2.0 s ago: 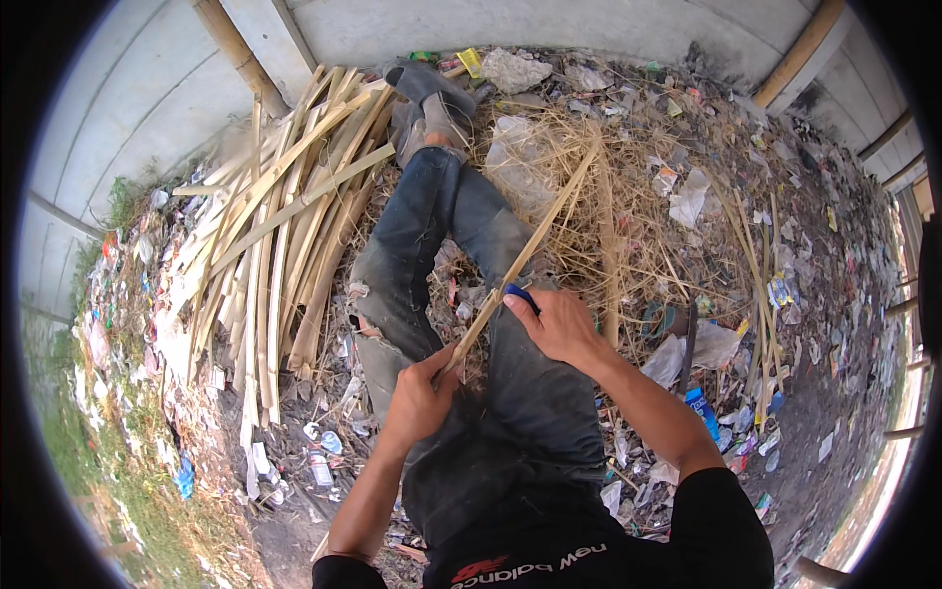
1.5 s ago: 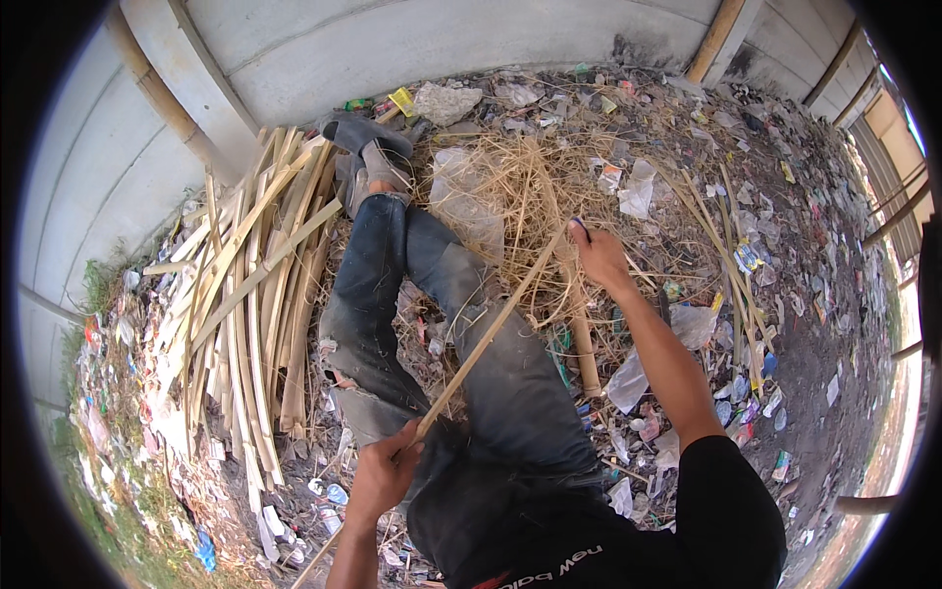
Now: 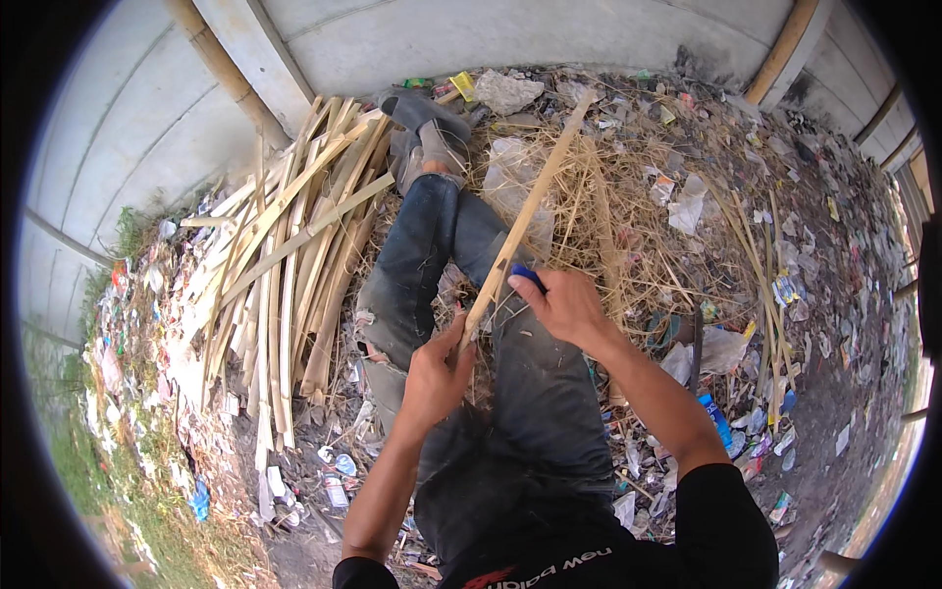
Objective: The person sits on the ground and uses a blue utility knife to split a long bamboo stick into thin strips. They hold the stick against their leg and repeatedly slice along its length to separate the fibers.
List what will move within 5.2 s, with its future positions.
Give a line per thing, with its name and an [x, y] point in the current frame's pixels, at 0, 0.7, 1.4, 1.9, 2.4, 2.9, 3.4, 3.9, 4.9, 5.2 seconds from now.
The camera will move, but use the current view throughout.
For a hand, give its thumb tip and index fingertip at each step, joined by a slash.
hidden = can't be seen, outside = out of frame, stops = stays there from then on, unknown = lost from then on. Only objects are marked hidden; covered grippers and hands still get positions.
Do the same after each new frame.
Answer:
long bamboo strip: [487, 293] [512, 331] [511, 294] [507, 293] [497, 275] [477, 290] [486, 287] [490, 360] [515, 294] [511, 292]
blue utility knife: [527, 278] [627, 206] [517, 343] [511, 338] [517, 296] [562, 272] [499, 325] [609, 216] [520, 321] [511, 328]
left hand: [472, 354]/[464, 320] [457, 410]/[456, 381] [486, 354]/[480, 328] [488, 352]/[481, 324] [474, 342]/[465, 306] [465, 354]/[452, 330] [472, 344]/[462, 316] [464, 405]/[460, 379] [490, 362]/[486, 360] [483, 356]/[475, 354]
right hand: [521, 277]/[544, 292] [624, 200]/[632, 232] [509, 343]/[533, 346] [499, 346]/[523, 345] [539, 275]/[554, 286] [550, 271]/[565, 285] [486, 335]/[506, 331] [596, 216]/[608, 248] [510, 331]/[534, 329] [503, 326]/[533, 328]

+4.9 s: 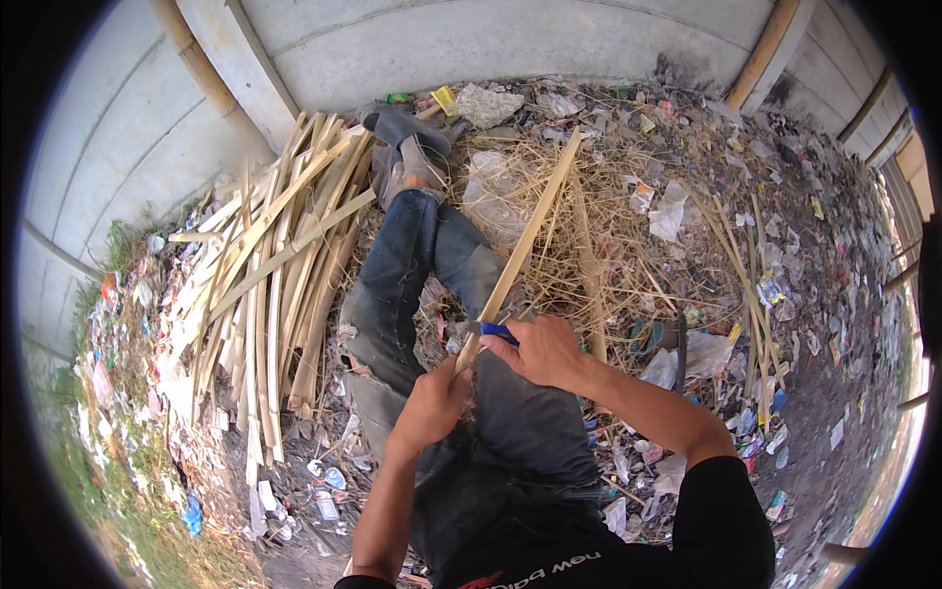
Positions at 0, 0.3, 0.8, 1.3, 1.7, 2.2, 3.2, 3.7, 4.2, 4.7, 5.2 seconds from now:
long bamboo strip: [492, 306] [487, 305] [426, 360] [401, 337] [415, 339] [455, 339] [447, 323] [446, 362] [438, 407] [431, 314] [421, 314]
blue utility knife: [497, 333] [488, 340] [605, 236] [613, 220] [524, 270] [517, 254] [451, 350] [501, 276] [473, 244] [446, 214] [435, 323]
left hand: [469, 373]/[465, 371] [462, 368]/[454, 366] [399, 429]/[399, 422] [384, 405]/[386, 396] [396, 404]/[395, 394] [432, 399]/[430, 391] [434, 393]/[422, 401] [433, 420]/[419, 419] [410, 471]/[404, 458] [440, 328]/[431, 290] [430, 338]/[433, 305]
right hand: [487, 342]/[512, 340] [481, 338]/[511, 339] [589, 240]/[597, 254] [587, 232]/[603, 213] [519, 273]/[520, 266] [481, 266]/[492, 253] [451, 332]/[483, 332] [478, 296]/[506, 303] [624, 177]/[619, 203] [423, 218]/[432, 232] [419, 327]/[443, 323]

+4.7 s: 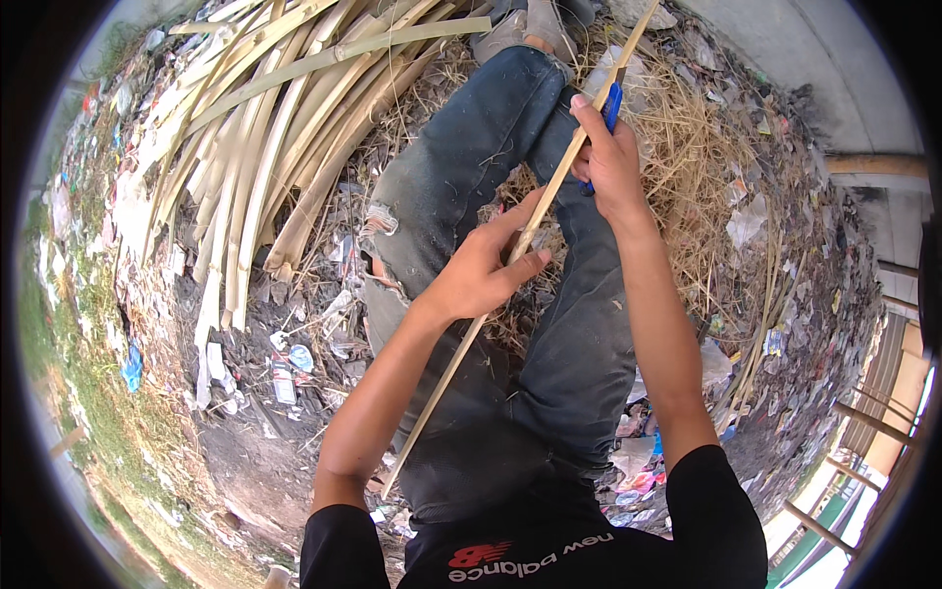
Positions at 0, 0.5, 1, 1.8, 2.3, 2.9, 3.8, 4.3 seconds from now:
long bamboo strip: [530, 230] [506, 216] [523, 226] [538, 228] [571, 264] [574, 261] [587, 250] [581, 232]
blue utility knife: [609, 113] [523, 238] [605, 182] [608, 175] [675, 162] [737, 155] [709, 190] hidden
left hand: [540, 256]/[542, 197] [512, 257]/[524, 209] [516, 277]/[540, 224] [520, 285]/[540, 230] [508, 339]/[545, 287] [512, 334]/[552, 287] [493, 345]/[540, 307] [497, 329]/[543, 284]
right hand: [580, 100]/[573, 121] [507, 240]/[527, 238] [582, 183]/[598, 211] [595, 170]/[621, 195] [791, 166]/[775, 188] [741, 155]/[732, 171] [703, 184]/[696, 220] [618, 224]/[607, 235]

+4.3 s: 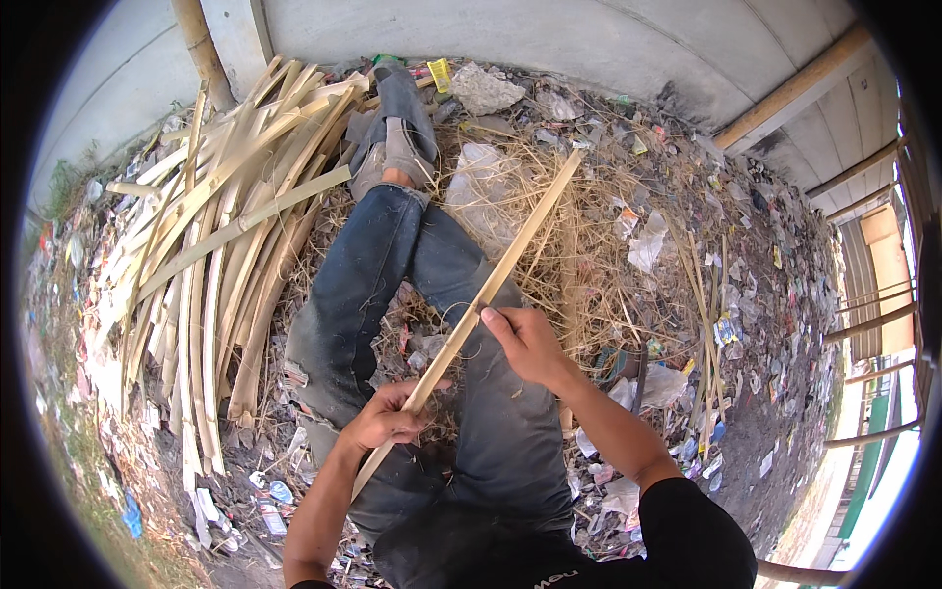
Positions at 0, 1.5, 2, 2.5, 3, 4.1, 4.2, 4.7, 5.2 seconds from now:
long bamboo strip: [462, 330] [436, 355] [436, 359] [434, 361] [432, 361] [420, 353] [422, 343] [427, 359] [418, 354]
blue utility knife: hidden [436, 394] [465, 415] [462, 419] [455, 418] [450, 406] [445, 401] [459, 411] [447, 407]
left hand: [415, 430]/[447, 383] [416, 409]/[439, 382] [430, 402]/[444, 388] [425, 413]/[441, 376] [428, 409]/[435, 373] [430, 385]/[432, 374] [429, 374]/[431, 376] [433, 403]/[439, 369] [424, 383]/[429, 393]
right hand: [482, 315]/[484, 324] [423, 400]/[429, 401] [434, 400]/[449, 428] [429, 400]/[456, 434] [422, 391]/[442, 428] [426, 378]/[436, 411] [426, 367]/[430, 401] [425, 382]/[444, 417] [424, 377]/[437, 413]

